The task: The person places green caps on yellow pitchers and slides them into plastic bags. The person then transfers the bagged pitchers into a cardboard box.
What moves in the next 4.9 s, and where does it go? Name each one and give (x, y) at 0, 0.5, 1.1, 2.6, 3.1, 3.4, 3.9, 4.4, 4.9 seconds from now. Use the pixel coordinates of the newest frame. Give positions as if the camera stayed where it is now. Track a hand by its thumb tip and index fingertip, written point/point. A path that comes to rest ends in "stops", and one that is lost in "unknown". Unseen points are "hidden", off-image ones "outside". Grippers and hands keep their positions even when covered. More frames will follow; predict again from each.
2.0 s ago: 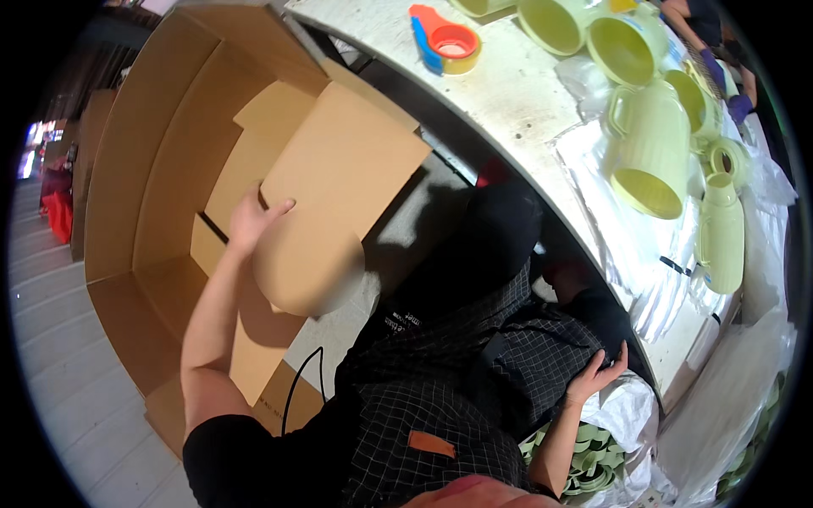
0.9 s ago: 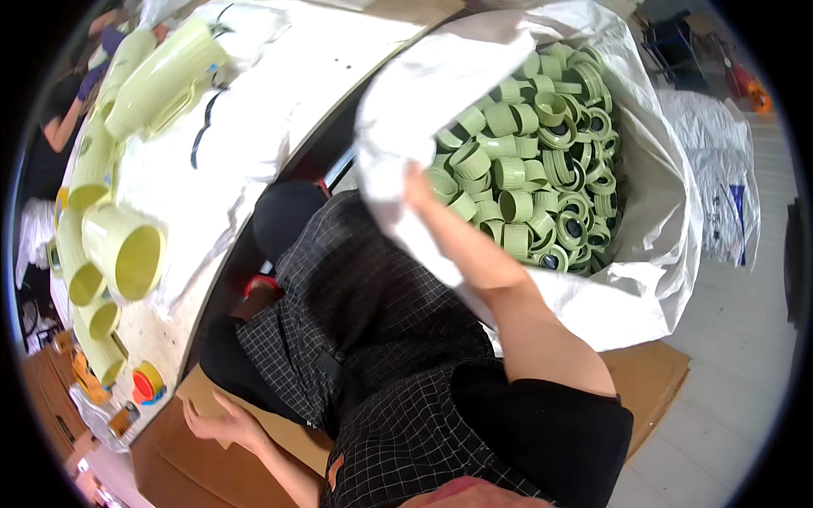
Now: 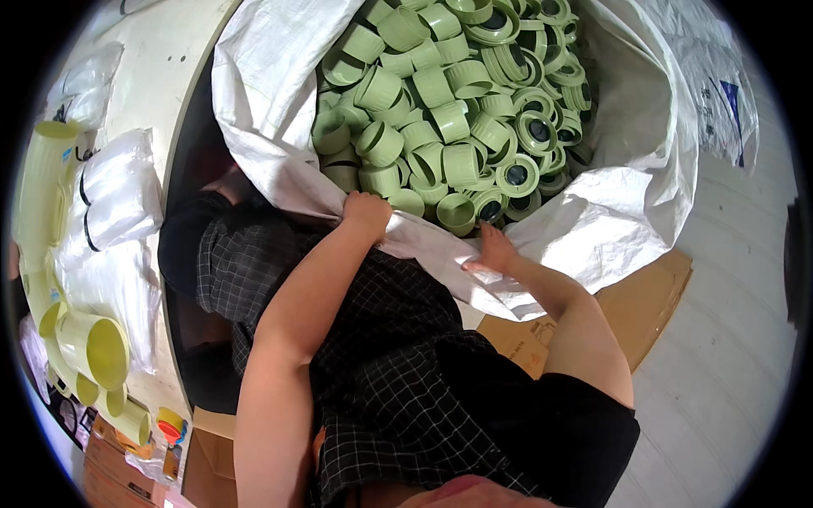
white woven sack of green parts: (451, 127) (469, 95) (444, 93) (401, 123) stops
yellow pitcher: (44, 190) hidden hidden (134, 384) (238, 361) (215, 327) (194, 390) (190, 389) (250, 340)
green cup-shaped cap: hidden hidden hidden hidden hidden (307, 126) (226, 271) (289, 323) hidden
left hand: (375, 236)/(376, 217) (402, 189)/(405, 187) (313, 156)/(319, 145) (207, 412)/(179, 436) (204, 426)/(196, 408) (199, 406)/(196, 389) (221, 451)/(212, 442) (163, 474)/(160, 438) (258, 377)/(203, 369)
right hand: (464, 259)/(483, 226) (476, 253)/(474, 250) (384, 205)/(388, 200) (129, 342)/(131, 326) (329, 143)/(327, 100) (316, 148)/(319, 96) (209, 277)/(196, 232) (285, 295)/(268, 261) (467, 131)/(483, 132)

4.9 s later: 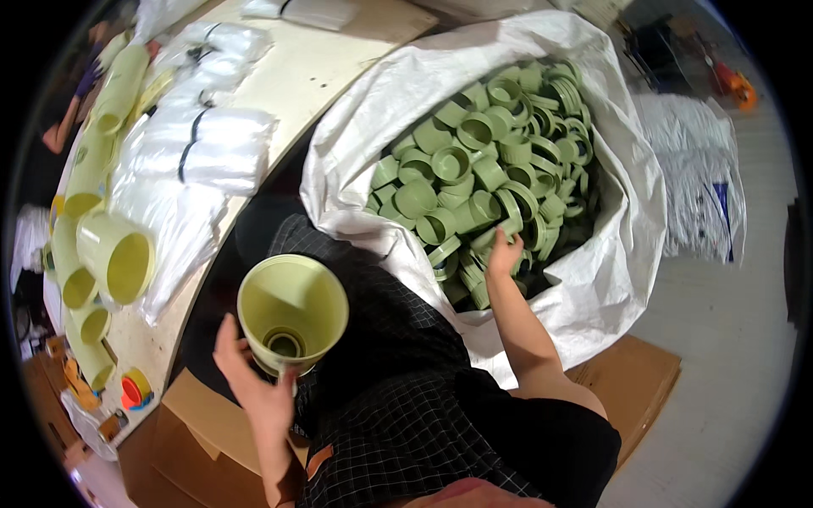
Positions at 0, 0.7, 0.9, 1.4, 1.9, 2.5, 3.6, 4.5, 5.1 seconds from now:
yellow pitcher: (292, 315) (277, 359) (281, 366) (279, 365) (273, 348) (265, 325) (204, 437) outside hidden
yellow pitcher: (114, 254) (114, 254) (114, 254) (114, 254) (114, 254) (114, 254) (114, 254) (105, 227) (311, 327)
green cup-shaped cap: hidden hidden hidden hidden (274, 388) hidden (293, 429) outside hidden
green threaded ring base: (498, 236) (282, 294) (303, 300) (303, 306) (314, 284) (289, 281) (149, 401) hidden hidden
clear plastic bag: hidden hidden hidden hidden hidden (189, 210) (197, 428) outside hidden
left hand: (285, 350)/(234, 319) (276, 363)/(254, 334) (280, 359)/(262, 330) (284, 362)/(247, 336) (163, 228)/(162, 230) (193, 224)/(208, 226) (244, 463)/(222, 471) (264, 485)/(239, 482) (249, 358)/(248, 341)
right hand: (498, 226)/(509, 231) (320, 345)/(278, 307) (344, 358)/(301, 319) (322, 354)/(288, 314) (269, 282)/(264, 248) (235, 222)/(226, 208) (300, 418)/(255, 392) (114, 198)/(117, 189) (369, 194)/(380, 172)

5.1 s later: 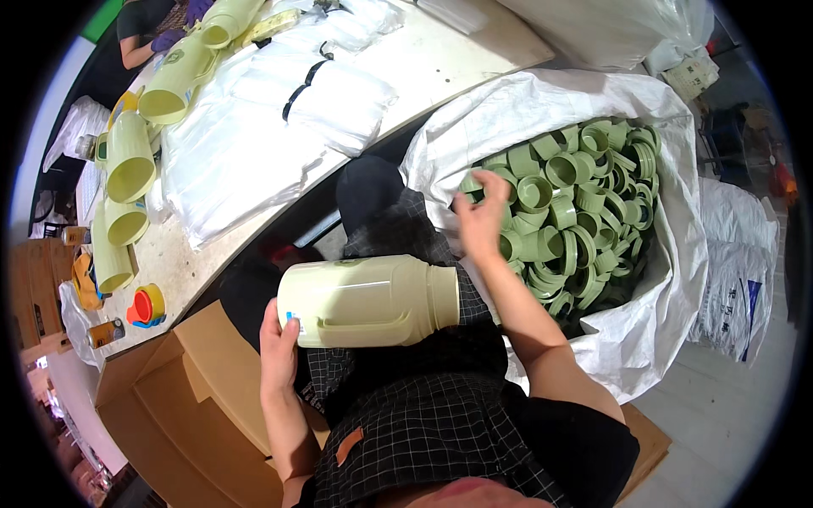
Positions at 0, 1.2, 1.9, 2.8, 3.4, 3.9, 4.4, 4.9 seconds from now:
yellow pitcher: (366, 302) (337, 297) (348, 287) (353, 305) (351, 292) (351, 292) (351, 292) (334, 291)
green cup-shaped cap: (473, 185) hidden (349, 363) (330, 359) (330, 355) (330, 355) (330, 355) (309, 452)
green threaded ring base: hidden hidden (439, 243) (367, 253) (362, 237) (362, 237) (362, 237) (321, 244)
clear plastic bag: hidden hidden hidden hidden hidden (230, 147) (295, 174) (334, 260)
left hand: (295, 314)/(298, 297) (313, 316)/(298, 286) (297, 322)/(300, 299) (377, 352)/(349, 312) (278, 274)/(278, 262) (236, 133)/(245, 137) (270, 201)/(267, 204) (324, 355)/(290, 331)
right hand: (457, 193)/(473, 176) (484, 241)/(506, 218) (447, 224)/(456, 198) (375, 276)/(367, 232) (370, 203)/(360, 175) (323, 164)/(323, 163) (369, 160)/(377, 161) (401, 316)/(385, 300)

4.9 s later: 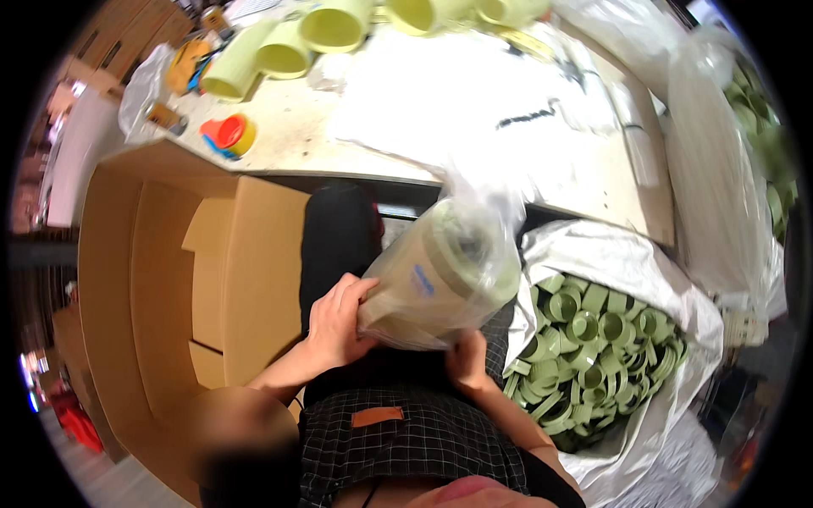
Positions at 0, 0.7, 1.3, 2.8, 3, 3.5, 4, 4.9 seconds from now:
yellow pitcher: (426, 282) (207, 375) hidden hidden hidden hidden hidden hidden
yellow pitcher: hidden hidden (580, 224) (419, 261) (428, 265) (401, 282) (457, 287) (438, 319)
green cup-shaped cap: (253, 374) (183, 399) hidden hidden hidden hidden hidden hidden
green cup-shaped cap: hidden hidden hidden hidden (585, 307) (489, 307) (400, 335) hidden
clear plastic bag: (447, 260) (202, 375) hidden hidden hidden hidden hidden hidden
left hand: (377, 322)/(378, 283) (208, 376)/(208, 368) (224, 308)/(225, 289) (352, 247)/(366, 240) (356, 248)/(372, 237) (335, 323)/(343, 276) (434, 315)/(451, 225) (409, 313)/(419, 287)
right hand: (444, 340)/(445, 319) (378, 345)/(365, 303) (535, 191)/(550, 152) (536, 354)/(551, 354) (567, 306)/(610, 319) (520, 299)/(500, 277) (503, 370)/(485, 370) (496, 349)/(500, 298)

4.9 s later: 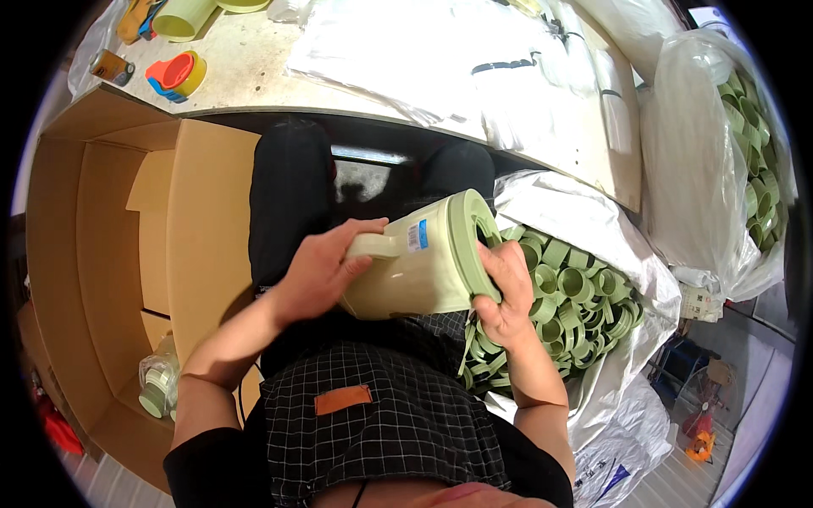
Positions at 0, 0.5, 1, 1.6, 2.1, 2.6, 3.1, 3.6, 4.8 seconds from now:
yellow pitcher: (404, 264) (414, 250) (416, 237) (416, 237) (405, 231) (133, 287) (163, 368) hidden hidden
yellow pitcher: outside outside outside outside outside outside outside outside (399, 168)
green cup-shaped cap: hidden hidden (335, 269) (335, 269) (207, 350) (161, 383) (139, 398) hidden hidden
green threaded ring base: (475, 246) (488, 233) (485, 216) (485, 216) (454, 200) (125, 246) hidden hidden hidden
clear plastic bag: hidden hidden (408, 52) (449, 87) (432, 200) (139, 263) (167, 363) hidden hidden
left hand: (373, 258)/(381, 229) (364, 243)/(379, 231) (407, 58)/(402, 53) (458, 140)/(459, 136) (369, 284)/(377, 231) (113, 330)/(97, 297) (153, 361)/(147, 350) (266, 71)/(260, 41) (285, 138)/(303, 130)
right hand: (473, 297)/(475, 241) (516, 215)/(488, 208) (500, 158)/(479, 164) (486, 162)/(495, 161) (415, 274)/(423, 253) (285, 352)/(242, 310) (294, 289)/(270, 262) (267, 234)/(236, 234) (552, 238)/(527, 206)

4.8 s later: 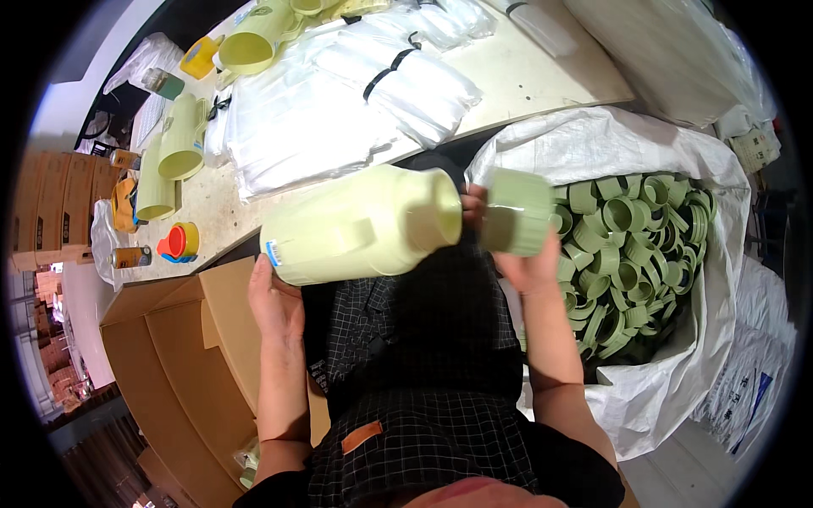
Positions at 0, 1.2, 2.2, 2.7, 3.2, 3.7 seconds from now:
yellow pitcher: (358, 226) (394, 277) (388, 294) (368, 317) (393, 320) (386, 296)
green cup-shaped cap: (516, 212) (358, 350) (345, 362) (337, 356) (329, 349) (320, 342)
green threaded ring base: hidden hidden (479, 203) (398, 273) (423, 295) (428, 251)
left hand: (263, 256)/(274, 241) (359, 306)/(351, 270) (346, 313)/(347, 286) (349, 315)/(355, 288) (388, 338)/(375, 305) (304, 158)/(313, 151)
right hand: (539, 198)/(498, 182) (534, 290)/(542, 288) (497, 217)/(492, 187) (429, 329)/(409, 273) (376, 217)/(390, 252) (411, 216)/(401, 208)

